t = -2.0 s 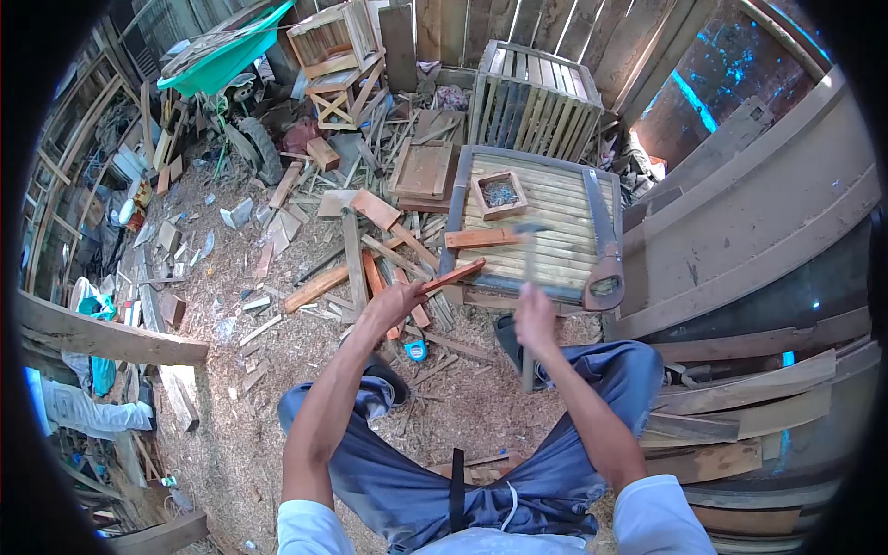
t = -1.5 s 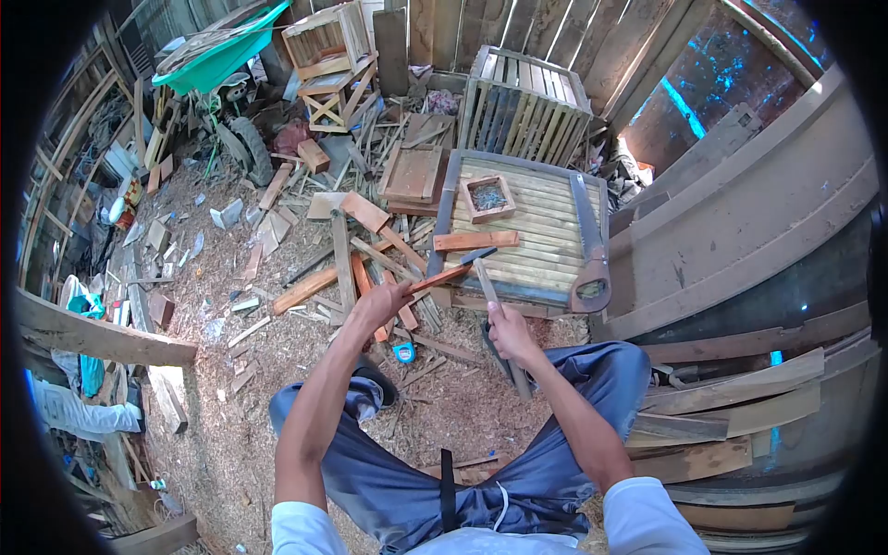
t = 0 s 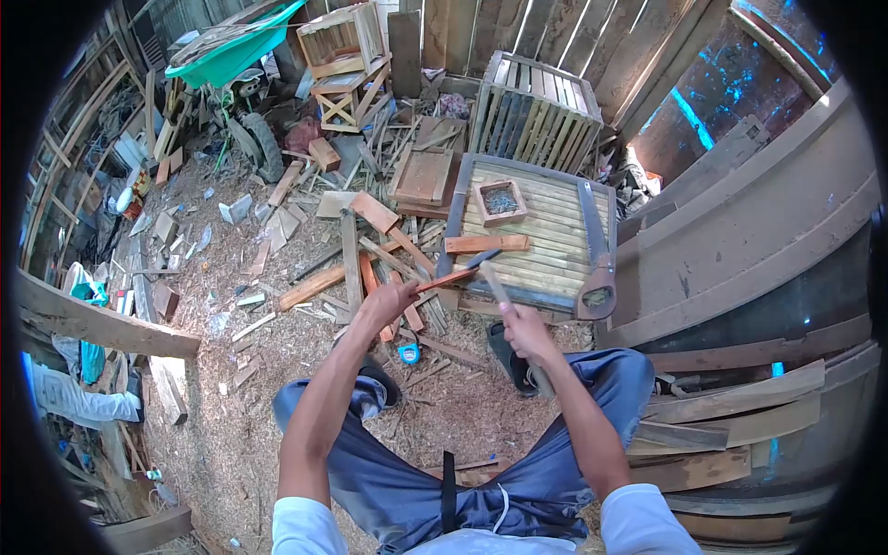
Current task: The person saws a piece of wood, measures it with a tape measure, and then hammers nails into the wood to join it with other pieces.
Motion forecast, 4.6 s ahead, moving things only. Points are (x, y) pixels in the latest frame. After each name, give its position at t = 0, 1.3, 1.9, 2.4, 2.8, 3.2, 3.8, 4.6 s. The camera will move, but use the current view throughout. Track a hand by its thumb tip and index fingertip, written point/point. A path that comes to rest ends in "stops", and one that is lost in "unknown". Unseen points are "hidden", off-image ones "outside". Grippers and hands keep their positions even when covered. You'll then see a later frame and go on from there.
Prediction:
hammer with wooden handle: (505, 305) (481, 313) (496, 301) (489, 305) (500, 297) (498, 297) (504, 295) (541, 219)
short reddish wooden slat: (436, 283) (446, 278) (444, 280) (444, 281) (442, 282) (446, 281) (446, 281) (469, 239)
left hand: (419, 297)/(412, 291) (430, 296)/(421, 289) (432, 299)/(422, 293) (434, 299)/(423, 293) (433, 294)/(424, 289) (433, 294)/(426, 290) (435, 295)/(428, 289) (459, 284)/(437, 251)
right hand: (502, 302)/(507, 323) (496, 333)/(497, 318) (507, 329)/(507, 312) (506, 327)/(505, 318) (511, 316)/(512, 305) (511, 325)/(512, 306) (513, 319)/(518, 304) (510, 232)/(511, 223)

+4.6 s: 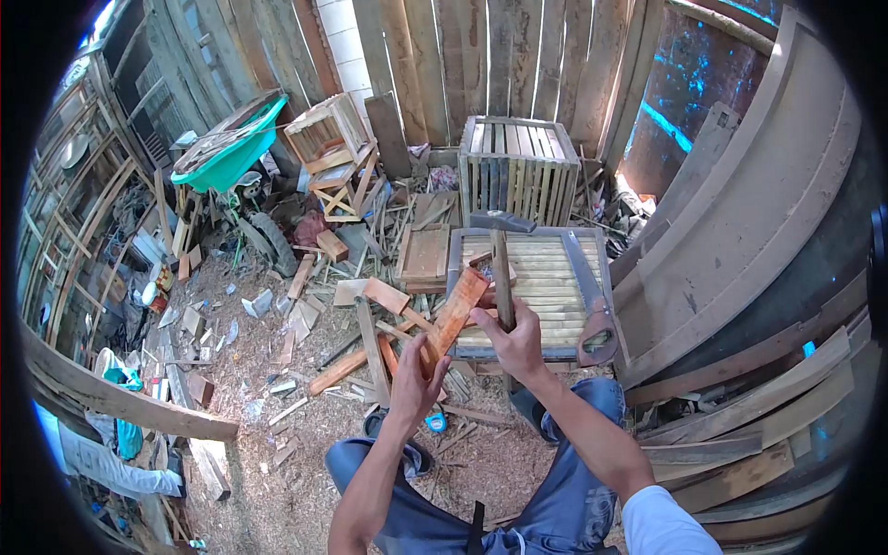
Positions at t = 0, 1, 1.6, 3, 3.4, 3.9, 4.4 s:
hammer with wooden handle: (504, 291) (500, 341) (490, 359) (489, 366) (499, 373) (484, 375) (507, 349)
short reddish wooden slat: (451, 319) (454, 359) (421, 335) (424, 343) (417, 346) (421, 371) (443, 368)
left hand: (448, 360)/(425, 334) (445, 382)/(437, 357) (421, 326)/(407, 321) (426, 332)/(410, 333) (405, 339)/(391, 340) (402, 382)/(400, 389) (436, 385)/(427, 386)
right hand: (476, 311)/(479, 301) (494, 349)/(499, 355) (486, 368)/(494, 364) (495, 385)/(503, 375) (495, 373)/(494, 382) (482, 377)/(480, 386) (501, 354)/(500, 363)

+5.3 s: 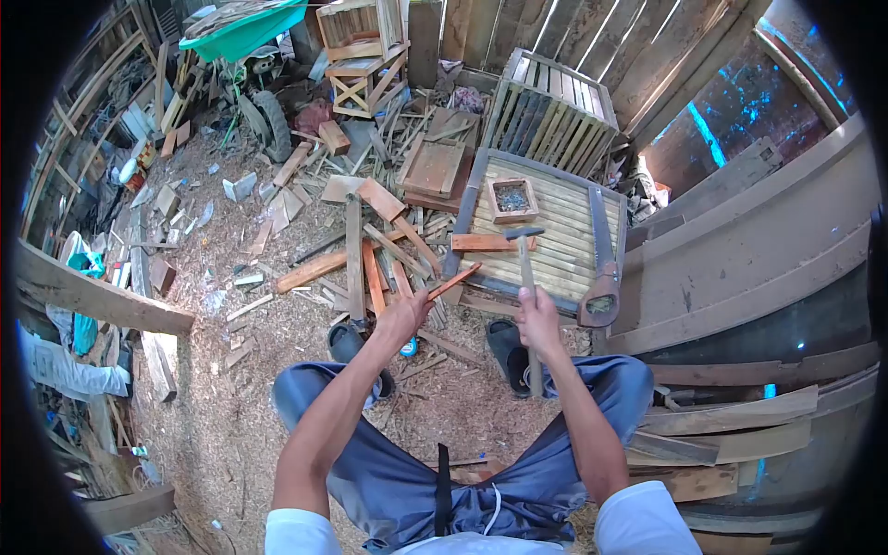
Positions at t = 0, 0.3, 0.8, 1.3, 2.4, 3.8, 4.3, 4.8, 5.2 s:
hammer with wooden handle: (529, 289) (519, 294) (522, 291) (522, 288) (491, 307) (495, 310) (487, 311) (485, 319) (497, 303)
right hand: (518, 295)/(517, 304) (515, 298)/(511, 310) (517, 295)/(515, 306) (518, 293)/(515, 306) (492, 323)/(499, 306) (496, 323)/(499, 307) (489, 332)/(494, 312) (497, 325)/(499, 305) (498, 317)/(501, 298)

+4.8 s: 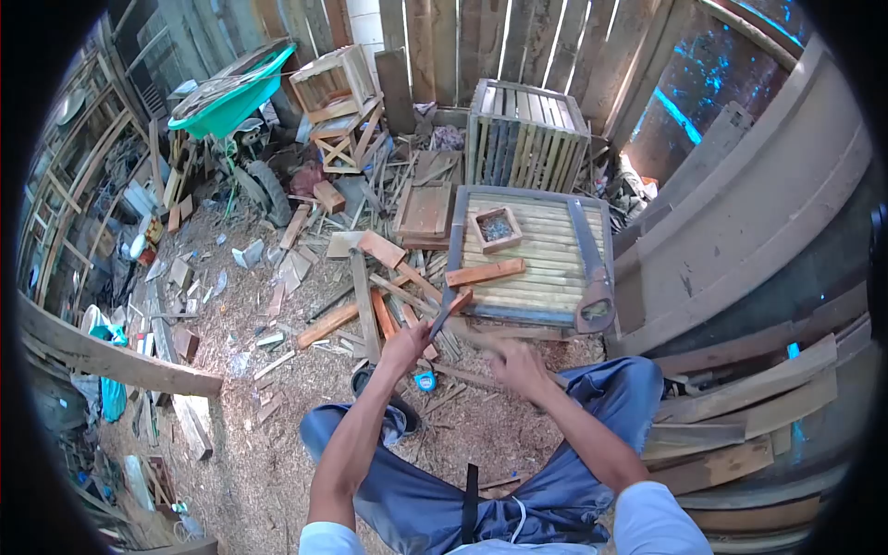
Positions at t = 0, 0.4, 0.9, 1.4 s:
hammer with wooden handle: (484, 343) (491, 326) (521, 313) (500, 317)
right hand: (496, 346)/(496, 328) (494, 339)/(496, 321) (520, 317)/(510, 325) (504, 318)/(500, 333)

